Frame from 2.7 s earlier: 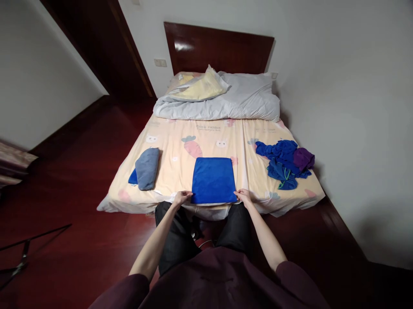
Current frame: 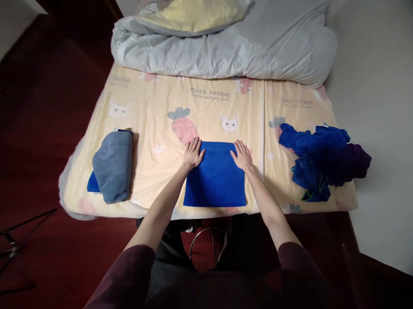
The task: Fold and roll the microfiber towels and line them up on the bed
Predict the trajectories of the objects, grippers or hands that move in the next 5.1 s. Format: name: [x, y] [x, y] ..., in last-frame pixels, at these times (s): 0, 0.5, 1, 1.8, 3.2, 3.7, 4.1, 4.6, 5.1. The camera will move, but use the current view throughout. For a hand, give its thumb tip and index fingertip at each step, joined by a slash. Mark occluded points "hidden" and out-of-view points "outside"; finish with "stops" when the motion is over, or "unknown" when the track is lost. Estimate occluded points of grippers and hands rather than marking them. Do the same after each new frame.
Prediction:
royal blue microfiber towel: [215, 174] [217, 174] [217, 178] [217, 183] [216, 183] [216, 193] [217, 189] [217, 186] [216, 190]
left hand: [207, 152]/[205, 141] [210, 164]/[209, 153] [200, 191]/[197, 177] [181, 225]/[183, 210] [188, 206]/[186, 203] [190, 219]/[187, 212] [185, 210]/[186, 207] [188, 202]/[187, 198] [185, 201]/[186, 206]
right hand: [229, 153]/[230, 144] [228, 163]/[230, 152] [231, 187]/[234, 175] [252, 218]/[248, 208] [243, 207]/[244, 204] [243, 220]/[243, 217] [248, 214]/[245, 211] [244, 206]/[245, 203] [245, 207]/[245, 208]

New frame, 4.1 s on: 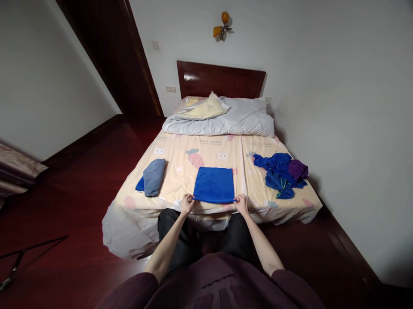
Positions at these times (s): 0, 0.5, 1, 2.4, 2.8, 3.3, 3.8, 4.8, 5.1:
right hand: [236, 202]/[234, 201] [232, 194]/[233, 195] [233, 196]/[234, 201] [233, 197]/[234, 202] [233, 198]/[234, 201] [231, 204]/[228, 199] [229, 205]/[227, 198] [231, 204]/[229, 201] [231, 200]/[232, 201]

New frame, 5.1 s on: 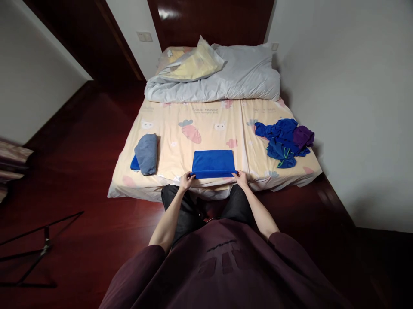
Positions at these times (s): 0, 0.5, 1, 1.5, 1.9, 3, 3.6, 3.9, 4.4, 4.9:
right hand: [232, 172]/[233, 174] [234, 172]/[235, 174] [233, 172]/[235, 173] [233, 173]/[235, 170] [227, 179]/[224, 172] [231, 177]/[226, 176] [230, 172]/[231, 170] stops

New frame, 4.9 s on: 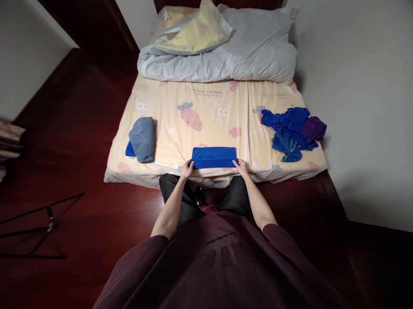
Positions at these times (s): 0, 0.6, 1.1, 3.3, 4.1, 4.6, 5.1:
royal blue microfiber towel: [214, 158] [214, 157] [214, 155] [214, 161] [215, 159] [213, 151] [180, 137]
left hand: [194, 161]/[193, 165] [201, 168]/[204, 161] [200, 163]/[205, 157] [193, 157]/[191, 159] unknown
right hand: [232, 159]/[234, 163] [230, 168]/[227, 162] [230, 163]/[227, 156] [233, 158]/[237, 157] [236, 161]/[231, 157] [229, 163]/[224, 153] [167, 152]/[170, 137]

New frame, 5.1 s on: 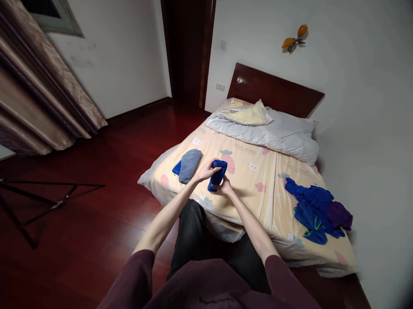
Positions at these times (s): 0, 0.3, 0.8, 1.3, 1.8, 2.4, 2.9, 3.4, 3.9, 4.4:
royal blue microfiber towel: [217, 174] [205, 167] [199, 167] [199, 166] [200, 166] [209, 166] stops
blue towel with green trim: [310, 225] [310, 225] [310, 225] [310, 225] [310, 225] [310, 225] [310, 225] [310, 225] [314, 222] [296, 227]
left hand: [221, 168]/[222, 162] [207, 159]/[207, 153] [201, 161]/[201, 155] [201, 163]/[200, 158] [201, 165]/[198, 154] [201, 182]/[201, 176] [200, 225]/[202, 225] [203, 231]/[203, 231] [206, 234]/[207, 235] [233, 221]/[236, 219]
right hand: [210, 183]/[215, 172] [200, 174]/[205, 168] [196, 172]/[199, 167] [197, 171]/[199, 166] [196, 170]/[200, 164] [202, 190]/[206, 182] [270, 220]/[270, 220] [310, 230]/[310, 225] [307, 229]/[304, 222] [270, 215]/[263, 213]

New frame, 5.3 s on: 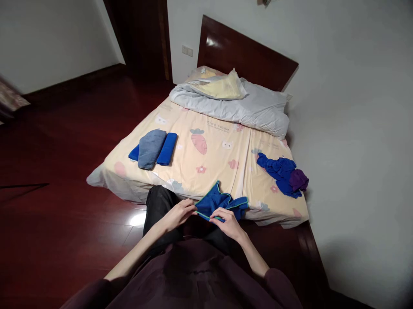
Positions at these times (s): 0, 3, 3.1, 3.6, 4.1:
blue towel with green trim: [219, 204] [222, 176] [225, 177] [228, 185] [233, 152]
left hand: [197, 212]/[197, 214] [155, 144]/[155, 146] [154, 145]/[155, 148] [162, 139]/[164, 144] [186, 109]/[186, 113]
right hand: [210, 219]/[209, 219] [306, 188]/[305, 185] [310, 192]/[308, 190] [315, 185]/[315, 184] [297, 149]/[298, 151]

